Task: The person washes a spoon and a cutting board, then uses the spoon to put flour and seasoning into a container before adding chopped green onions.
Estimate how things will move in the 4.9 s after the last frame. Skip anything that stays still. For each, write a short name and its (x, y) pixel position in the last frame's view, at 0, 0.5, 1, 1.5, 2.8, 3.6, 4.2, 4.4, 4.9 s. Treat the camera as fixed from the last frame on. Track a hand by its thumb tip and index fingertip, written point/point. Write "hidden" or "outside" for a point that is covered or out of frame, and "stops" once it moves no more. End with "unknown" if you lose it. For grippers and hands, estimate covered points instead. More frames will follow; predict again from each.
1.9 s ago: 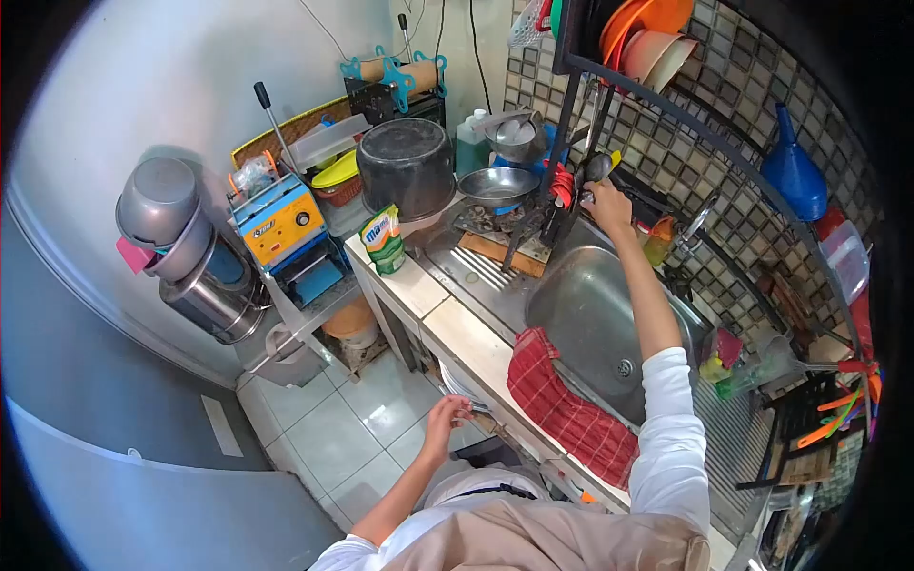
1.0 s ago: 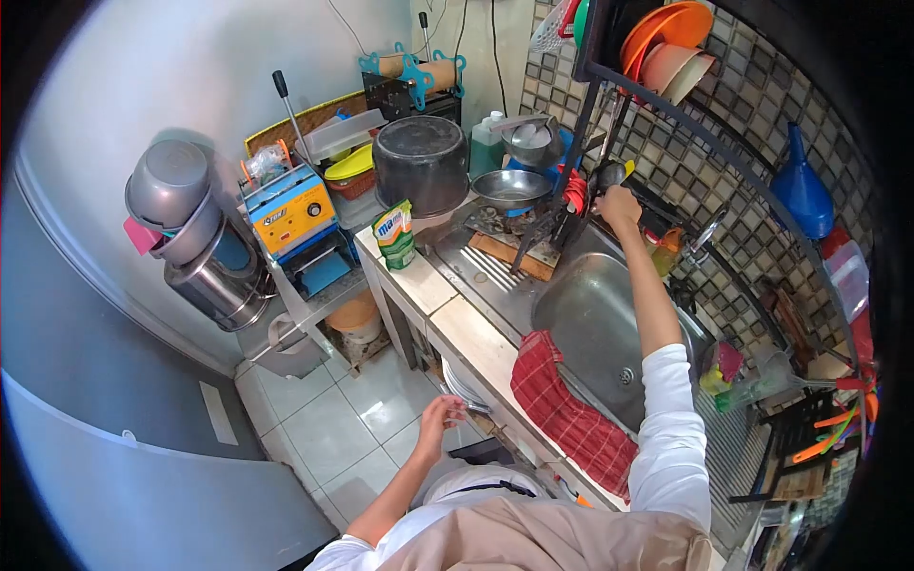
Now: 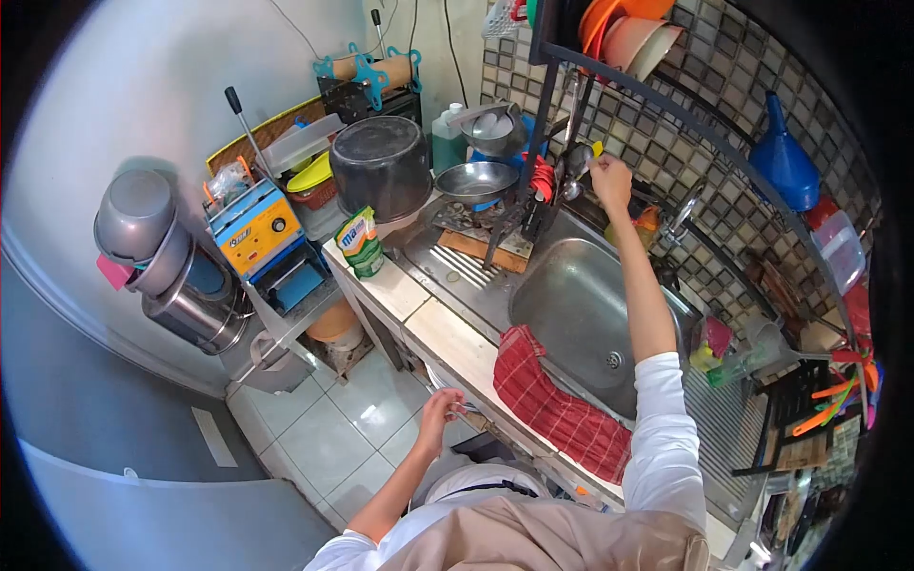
long metal spoon: (460, 407) (502, 320) (526, 355) (597, 364) (683, 530) (694, 423) (739, 344) (753, 308) (748, 301)
left hand: (450, 394)/(460, 395) (512, 326)/(507, 311) (515, 317)/(515, 342) (591, 367)/(603, 348) (691, 536)/(683, 550) (701, 415)/(697, 430) (749, 336)/(743, 347) (764, 298)/(761, 307) (763, 273)/(763, 276)
right hand: (588, 161)/(594, 163) (567, 201)/(570, 202) (559, 338)/(553, 332) (612, 405)/(602, 416) (674, 563)/(663, 565) (710, 503)/(703, 497) (769, 404)/(760, 398) (787, 361)/(775, 353) (797, 311)/(786, 306)

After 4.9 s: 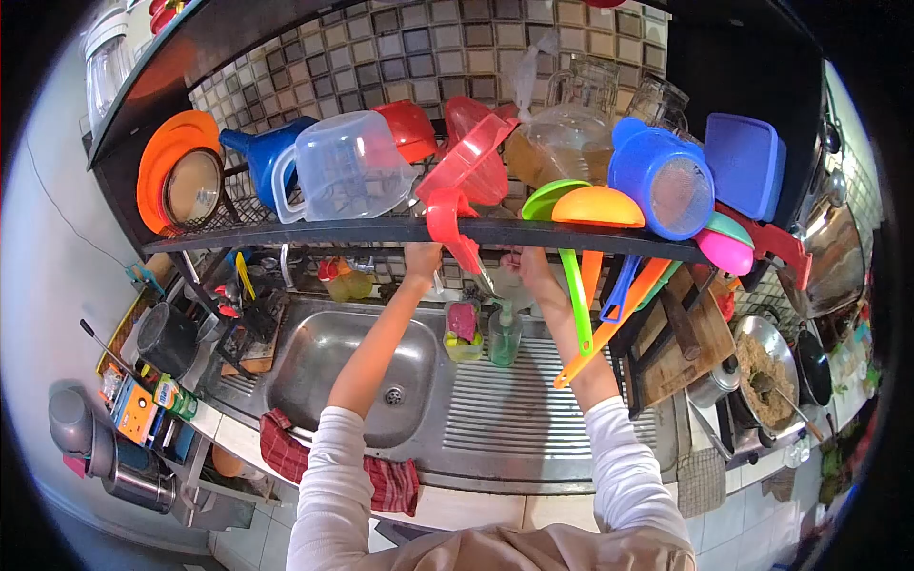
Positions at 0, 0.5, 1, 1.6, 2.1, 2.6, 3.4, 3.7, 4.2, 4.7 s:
long metal spoon: (434, 274) (418, 258) (402, 242) (407, 290) (405, 300) (393, 311) (415, 332) (425, 338) (419, 345) (405, 369)
wooden cutting board: (486, 236) (481, 245) (483, 255) (481, 274) (483, 291) (474, 310) (494, 357) (499, 373) (494, 371) (481, 401)
round metal mesh strainer: hidden hidden (486, 246) (479, 255) (475, 270) (460, 288) (487, 332) (492, 349) (513, 291) (485, 244)
left hand: (433, 234)/(439, 235) (456, 234)/(455, 218) (425, 241)/(421, 246) (418, 271)/(419, 281) (420, 297)/(423, 293) (405, 317)/(413, 310) (427, 346)/(435, 340) (437, 359)/(445, 353) (431, 365)/(440, 356) (418, 395)/(423, 388)
right hand: (517, 228)/(504, 235) (519, 234)/(506, 235) (537, 263)/(526, 264) (528, 282)/(516, 290) (532, 293)/(515, 312) (527, 282)/(538, 258) (522, 342)/(502, 289) (506, 368)/(498, 319) (515, 300)/(521, 261) (493, 249)/(506, 224)

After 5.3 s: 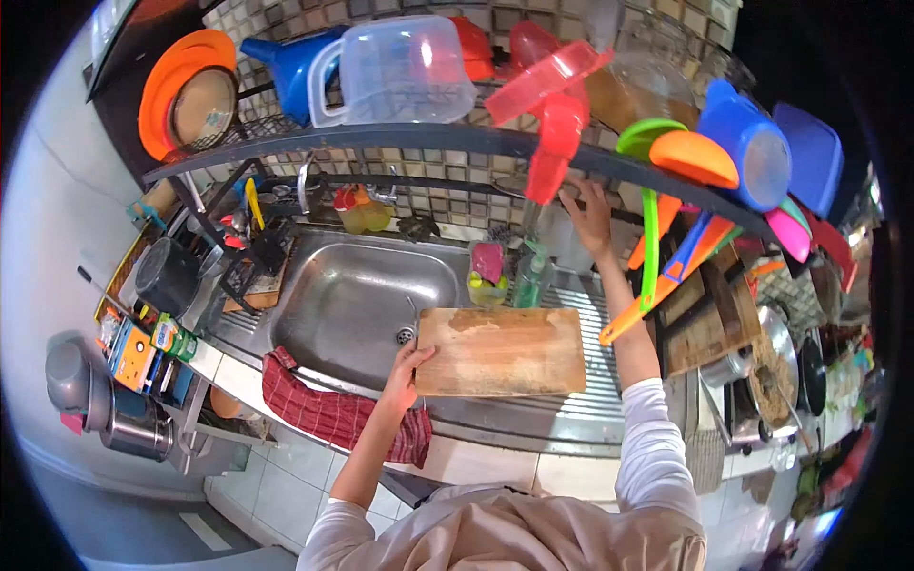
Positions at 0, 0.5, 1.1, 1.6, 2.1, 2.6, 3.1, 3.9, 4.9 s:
long metal spoon: (416, 325) (448, 383) (603, 494) (694, 549) (778, 523) (812, 492) (830, 430) (841, 418) (842, 418)
wooden cutting board: (500, 351) (526, 423) (637, 529) outside (786, 542) (821, 500) (836, 436) (838, 419) (838, 419)
left hand: (432, 350)/(439, 339) (463, 403)/(470, 390) (617, 523)/(619, 512) (705, 561)/(701, 559) (783, 531)/(776, 533) (816, 496)/(812, 502) (836, 437)/(833, 439) (847, 420)/(846, 416) (846, 420)/(848, 414)
right hand: (563, 197)/(574, 179) (622, 445)/(610, 436) (683, 555)/(685, 548) outside unknown

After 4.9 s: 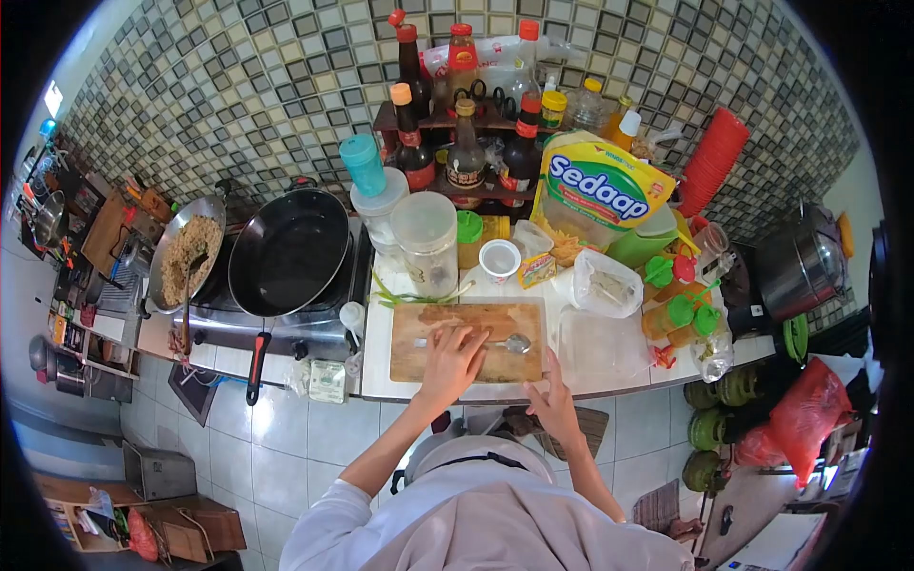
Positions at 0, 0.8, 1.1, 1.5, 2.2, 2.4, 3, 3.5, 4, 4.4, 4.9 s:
black-handled scissors: (488, 94) (488, 94) (488, 94) (488, 94) (488, 94) (482, 84) (487, 56) (515, 188) (478, 306) (479, 319) (475, 321)
left hand: (482, 352)/(486, 336) (441, 445)/(450, 446) (476, 421)/(484, 408) (403, 365)/(410, 363) (385, 310)/(391, 311) (389, 293)/(394, 294) (377, 303)/(383, 301) (392, 325)/(398, 325) (398, 323)/(405, 325) (392, 333)/(397, 332) (388, 328)/(395, 328)
right hand: (529, 387)/(551, 350) (528, 460)/(521, 455) (519, 415)/(504, 412) (511, 289)/(502, 264) (488, 140)/(482, 128) (483, 87)/(472, 80) (504, 36)/(499, 31) (556, 165)/(553, 153) (512, 309)/(514, 303) (505, 326)/(515, 315) (502, 327)/(502, 312)

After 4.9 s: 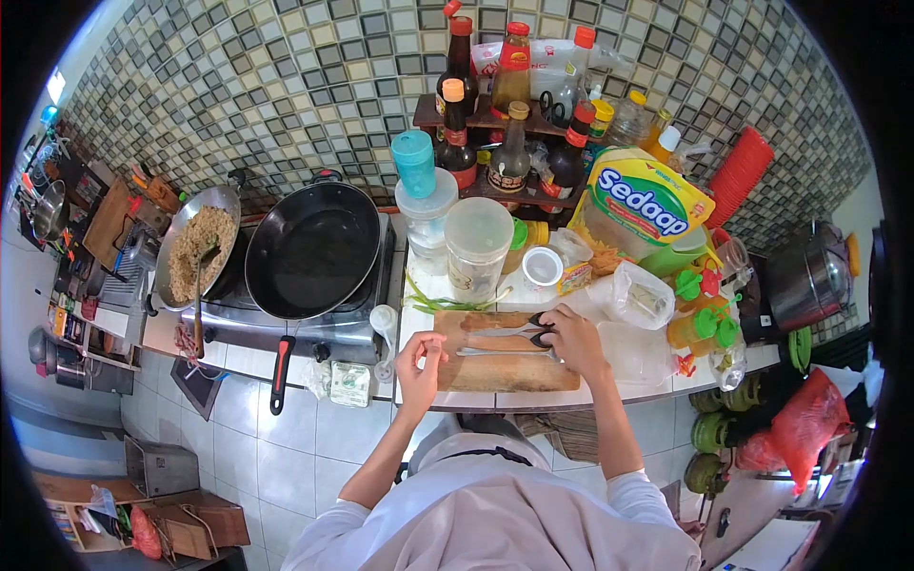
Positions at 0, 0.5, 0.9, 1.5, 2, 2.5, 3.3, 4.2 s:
long metal spoon: (507, 353) (507, 353) (523, 352) (526, 352) (512, 333) (496, 320) stops
black-handled scissors: (521, 331) (524, 329) (533, 326) stops
clear rectangular plastic container: (636, 354) (636, 354) (636, 354) (627, 364) (530, 386) (505, 378) (492, 359) (492, 359)
left hand: (437, 339)/(443, 339) (431, 333)/(435, 327) (499, 360)/(499, 353) (506, 357)/(504, 347) (489, 340)/(484, 334) (477, 324)/(474, 318) (450, 334)/(447, 320) (456, 328)/(449, 320)
right hand: (546, 337)/(546, 322) (556, 339)/(557, 323) (596, 380)/(604, 357) (597, 387)/(601, 377) (489, 433)/(490, 425) (461, 413)/(463, 405) (468, 398)/(465, 370) (559, 329)/(558, 316)

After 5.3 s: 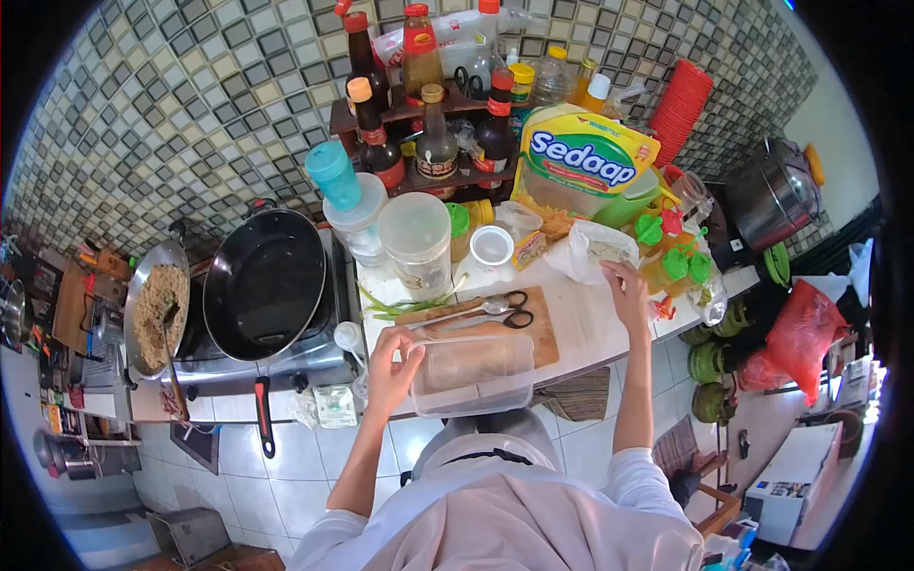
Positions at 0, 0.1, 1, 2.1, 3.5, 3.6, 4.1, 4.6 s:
clear rectangular plastic container: (473, 374) (483, 377) (589, 327) (572, 306) (538, 301) (538, 301) (539, 298) (547, 294)
left hand: (422, 347)/(415, 343) (431, 348)/(427, 342) (544, 302)/(545, 304) (513, 281)/(526, 281) (473, 282)/(492, 282) (472, 283)/(492, 283) (473, 280)/(493, 279) (482, 272)/(501, 273)
right hand: (606, 274)/(606, 263) (611, 264)/(607, 258) (636, 260)/(625, 269) (648, 266)/(632, 274) (608, 268)/(606, 238) (611, 270)/(609, 232) (627, 264)/(636, 235) (633, 264)/(621, 268)

